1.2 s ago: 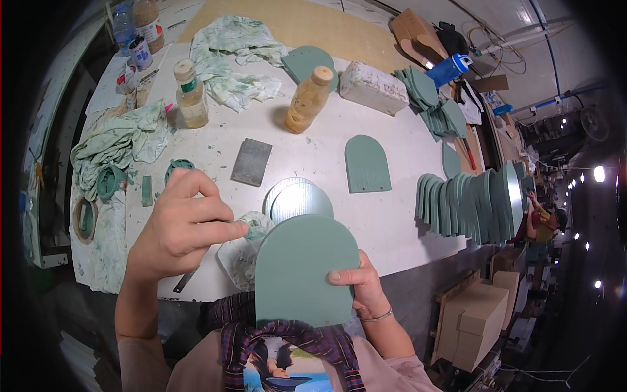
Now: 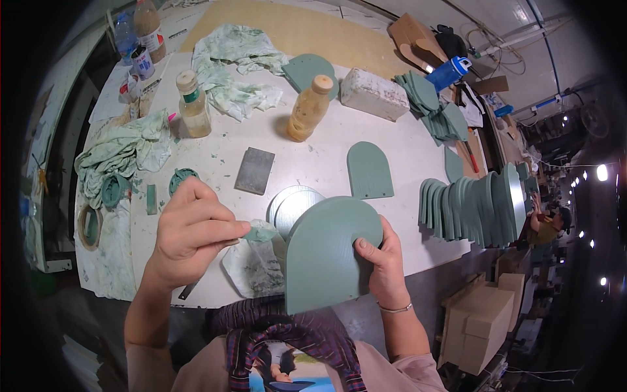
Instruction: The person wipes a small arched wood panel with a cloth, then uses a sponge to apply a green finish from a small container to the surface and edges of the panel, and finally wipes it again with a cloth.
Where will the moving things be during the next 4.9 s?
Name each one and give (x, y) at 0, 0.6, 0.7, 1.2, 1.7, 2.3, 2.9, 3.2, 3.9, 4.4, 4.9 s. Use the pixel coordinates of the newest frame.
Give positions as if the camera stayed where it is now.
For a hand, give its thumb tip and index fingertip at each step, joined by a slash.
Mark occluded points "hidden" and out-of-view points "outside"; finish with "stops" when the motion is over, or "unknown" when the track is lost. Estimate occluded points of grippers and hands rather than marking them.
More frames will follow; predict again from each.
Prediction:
green arched wood panel: (329, 255) (329, 266) (329, 266) (328, 268) (325, 270) (323, 273) (323, 274) (320, 273) (318, 272) (317, 271) (325, 266)
metal blade with green putty: (247, 233) (260, 244) (260, 245) (261, 246) (258, 246) (256, 248) (256, 242) (255, 239) (253, 233) (252, 235) (266, 264)
left hand: (235, 240)/(244, 227) (243, 248)/(259, 241) (243, 250)/(260, 243) (242, 250)/(259, 243) (232, 252)/(255, 244) (231, 256)/(254, 248) (229, 253)/(252, 244) (230, 248)/(254, 239) (231, 248)/(254, 238) (236, 254)/(257, 238) (239, 275)/(255, 265)
right hand: (357, 239)/(355, 216) (347, 242)/(350, 235) (346, 243)/(348, 233) (344, 243)/(344, 234) (339, 246)/(341, 237) (335, 250)/(338, 240) stops

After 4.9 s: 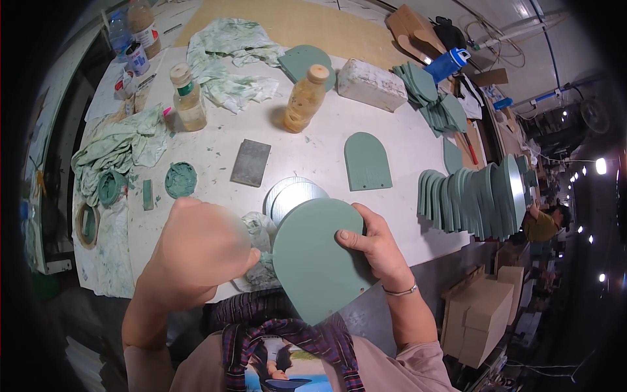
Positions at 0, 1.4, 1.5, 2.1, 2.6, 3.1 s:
green arched wood panel: (322, 259) (328, 255) (334, 249) (338, 253) (328, 264) (335, 250)
metal blade with green putty: (262, 257) (194, 182) (160, 184) (170, 206) stops
small stained white cloth: (258, 250) (258, 250) (258, 250) (269, 260) (326, 227) (262, 241)
left hand: (235, 268)/(250, 258) (187, 198)/(196, 180) (163, 193)/(164, 178) (254, 260)/(263, 244) (295, 230)/(317, 213) (240, 227)/(246, 211)
right hand: (336, 230)/(335, 221) (336, 235)/(340, 225) (351, 227)/(352, 219) (359, 237)/(361, 228) (342, 247)/(351, 246) (357, 235)/(360, 232)

